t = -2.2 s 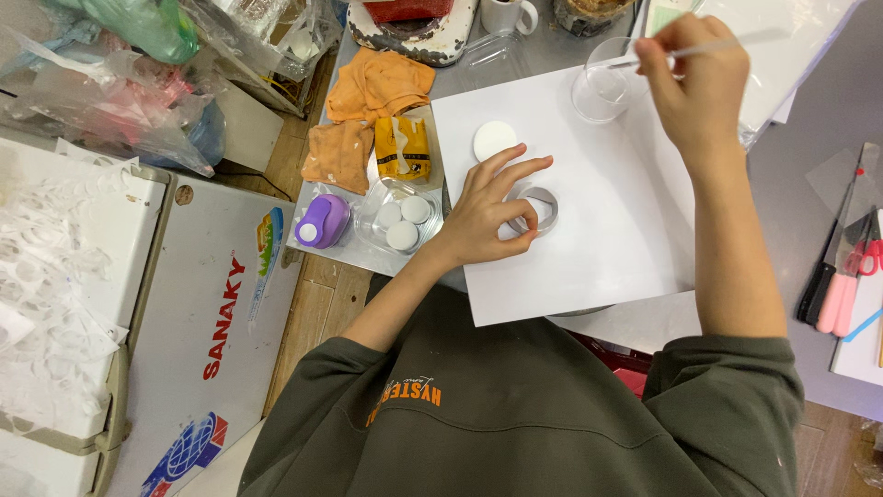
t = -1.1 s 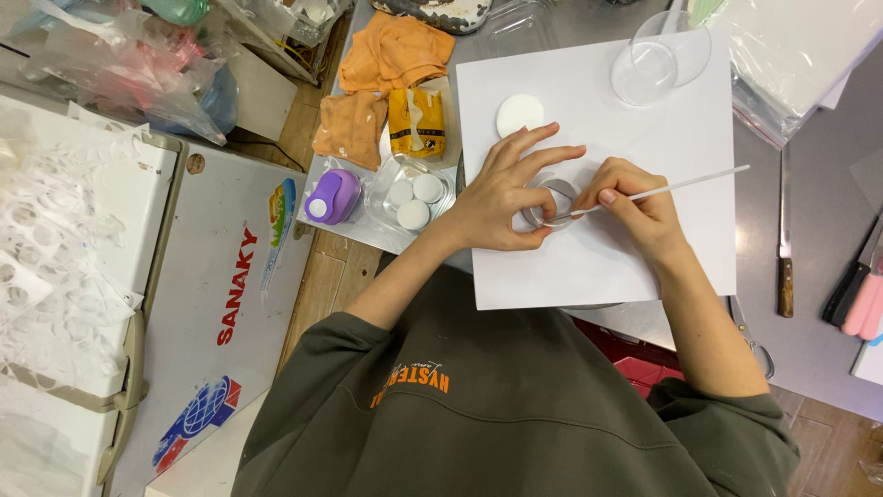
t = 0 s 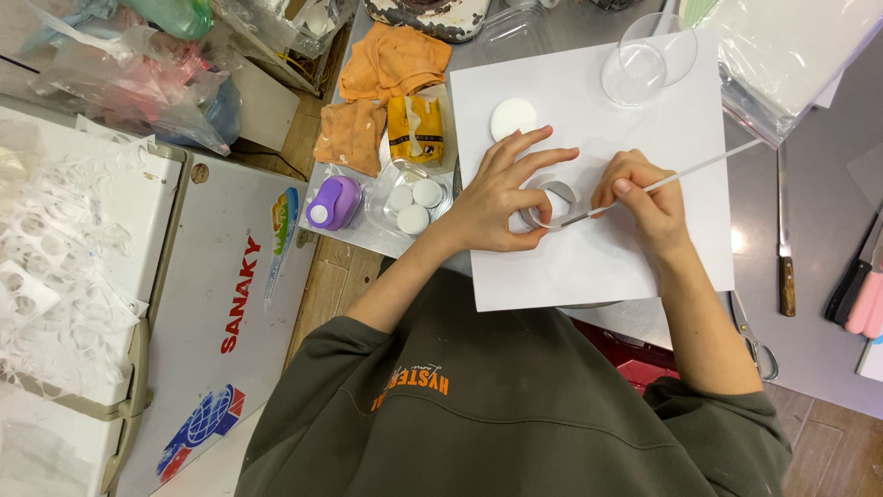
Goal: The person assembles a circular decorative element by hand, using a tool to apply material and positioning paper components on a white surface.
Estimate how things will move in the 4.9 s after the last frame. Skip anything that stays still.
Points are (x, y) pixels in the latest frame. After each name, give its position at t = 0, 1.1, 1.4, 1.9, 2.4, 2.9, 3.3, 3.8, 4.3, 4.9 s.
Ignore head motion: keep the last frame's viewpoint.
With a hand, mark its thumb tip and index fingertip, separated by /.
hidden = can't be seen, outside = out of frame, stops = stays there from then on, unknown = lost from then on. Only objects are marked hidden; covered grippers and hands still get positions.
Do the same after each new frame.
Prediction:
thin white paintbrush: (657, 185) (714, 169) (727, 169) (649, 216) (684, 241) (629, 237) (616, 231) (612, 228) stops
white paper circle: (513, 120) (514, 120) (511, 128) (583, 195) (623, 202) (558, 211) stops
left hand: (540, 230)/(529, 226) (524, 150)/(521, 96) (516, 137)/(519, 90) (559, 189)/(564, 166) (556, 224)/(556, 207) (541, 204)/(524, 212) (538, 208)/(521, 216) (537, 206)/(521, 216) (535, 204)/(520, 216) (556, 221)/(548, 209)
right hand: (612, 184)/(605, 208) (689, 145)/(666, 159) (726, 152)/(675, 146) (598, 203)/(614, 191) (639, 207)/(669, 215) (580, 207)/(624, 218) (578, 204)/(612, 215) (574, 202)/(607, 214) stops

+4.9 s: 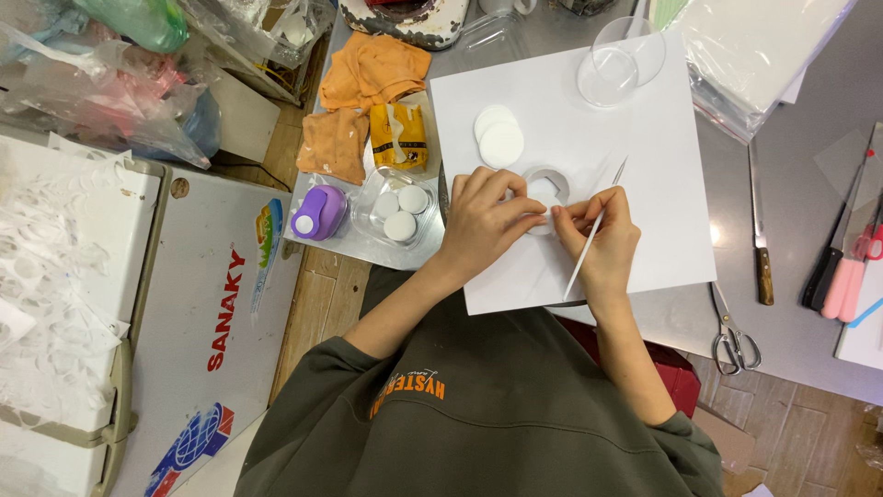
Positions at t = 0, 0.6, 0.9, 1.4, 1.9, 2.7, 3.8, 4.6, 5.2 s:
thin white paintbrush: (596, 226) (582, 219) (825, 110) (750, 119) (783, 251) (643, 47) (642, 55) (811, 94) (805, 82)
plastic pack of white sheets: (756, 58) (756, 58) (756, 58) (782, 10) (785, 136) (739, 180) stops
right hand: (559, 204)/(588, 215) (571, 217)/(579, 219) (798, 90)/(816, 100) (756, 105)/(784, 112) (805, 232)/(831, 238) (631, 76)/(630, 46) (660, 46)/(656, 36) (790, 68)/(824, 77) (783, 82)/(814, 71)

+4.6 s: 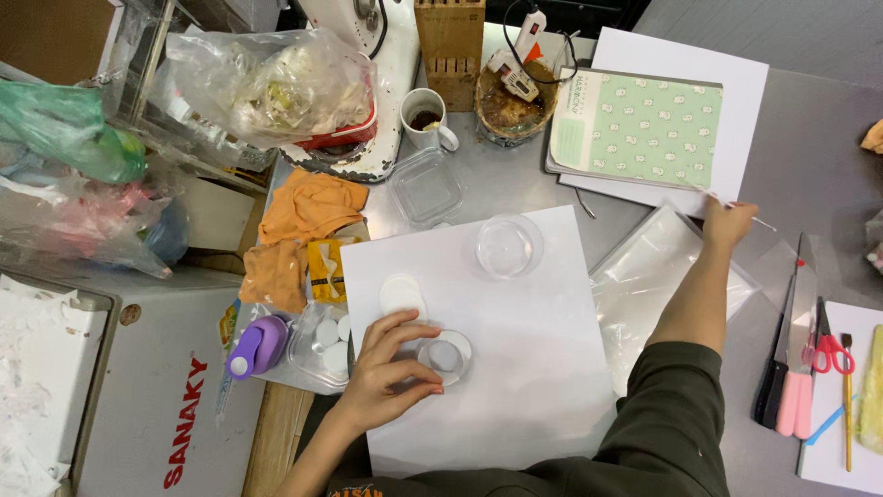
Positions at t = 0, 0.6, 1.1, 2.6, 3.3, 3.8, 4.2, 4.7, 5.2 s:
thin white paintbrush: (731, 206) (726, 193) (715, 173) hidden hidden (484, 382) (486, 365) (496, 381) (528, 192)
green patterned notebook: (636, 128) (636, 128) (640, 127) outside outside hidden hidden hidden hidden
left hand: (442, 394)/(435, 382) (446, 394)/(438, 385) (444, 391)/(438, 382) (437, 387)/(435, 376) (435, 380)/(427, 372) (434, 373)/(424, 371) (418, 367)/(412, 361) (422, 365)/(415, 360) (442, 378)/(432, 367)
right hand: (708, 182)/(741, 191) (706, 191)/(732, 183) (678, 151)/(720, 162) outside (845, 392)/(874, 400) (462, 384)/(478, 389) (460, 368)/(481, 372) (467, 388)/(471, 356) (501, 210)/(514, 209)

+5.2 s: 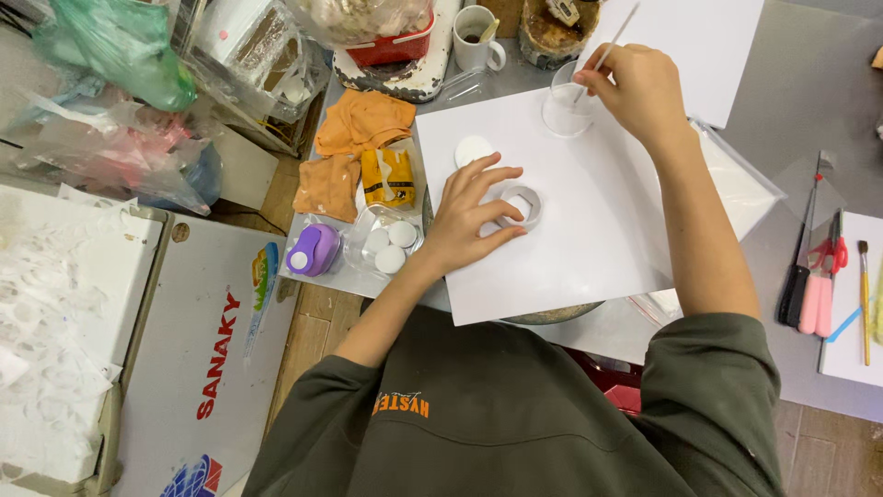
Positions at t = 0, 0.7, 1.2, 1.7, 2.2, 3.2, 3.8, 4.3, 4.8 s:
thin white paintbrush: (606, 54) (627, 233) (624, 239) (689, 166) (648, 53) (603, 181) (603, 178) (594, 224) (586, 229)
left hand: (521, 236)/(513, 224) (521, 230)/(517, 225) (521, 231)/(517, 226) (520, 234)/(516, 224) (512, 236)/(505, 221) (512, 234)/(511, 208) (510, 235)/(510, 211) (525, 210)/(526, 193) (539, 211)/(539, 193)
right hand: (576, 76)/(589, 75) (574, 216)/(594, 222) (564, 222)/(583, 229) (619, 134)/(641, 143) (594, 77)/(604, 75) (562, 185)/(556, 198) (566, 188)/(560, 203) (570, 204)/(570, 200) (562, 214)/(562, 210)

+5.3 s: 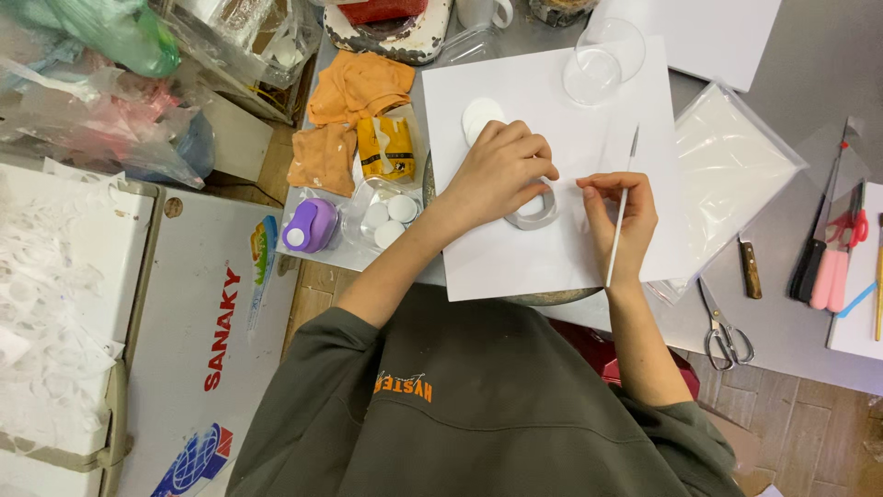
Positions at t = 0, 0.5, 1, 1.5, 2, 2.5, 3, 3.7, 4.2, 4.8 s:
thin white paintbrush: (622, 206) (615, 208) (616, 205) (615, 205) (585, 214) (582, 212) (569, 201) (644, 190) (649, 196) (644, 199)
grey ring mold: (530, 204) (531, 208) (513, 211) (508, 210) (509, 211) (510, 211) (519, 214) (527, 217) (535, 204) (535, 204)
left hand: (543, 194)/(548, 179) (552, 196)/(545, 186) (508, 194)/(523, 161) (518, 197)/(530, 183) (521, 188)/(523, 180) (522, 191)/(521, 182) (519, 197)/(513, 187) (514, 239)/(568, 203) (459, 144)/(457, 132) (492, 158)/(475, 142)
right hand: (591, 186)/(600, 182) (581, 189)/(590, 184) (582, 187)/(592, 182) (581, 187)/(590, 181) (547, 210)/(560, 200) (536, 214)/(551, 207) (542, 194)/(556, 199) (626, 168)/(626, 168) (635, 169)/(631, 172) (624, 170)/(621, 177)

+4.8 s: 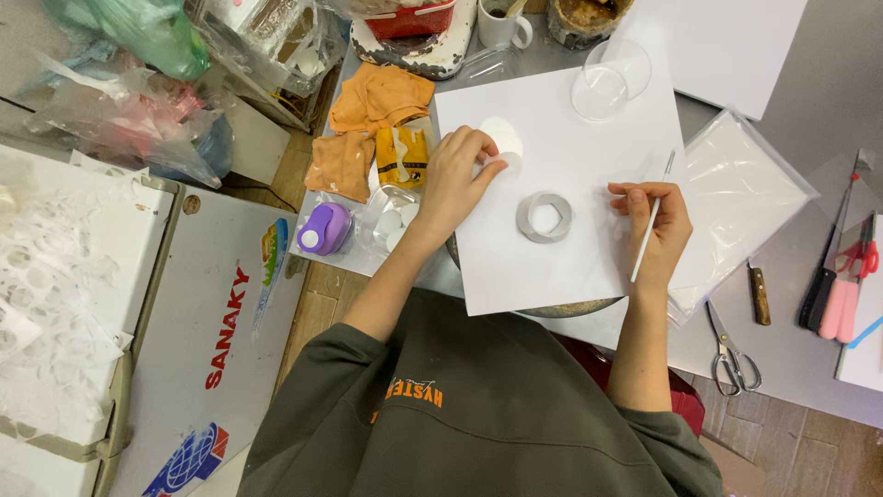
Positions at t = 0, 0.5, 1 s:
thin white paintbrush: (654, 215) (621, 242) (673, 248)
white paper circle: (502, 149) (545, 217) (618, 217)
left hand: (506, 170)/(491, 154) (525, 223)/(520, 183) (540, 228)/(538, 223)
right hand: (635, 186)/(632, 194) (589, 222)/(589, 221) (639, 217)/(646, 216)

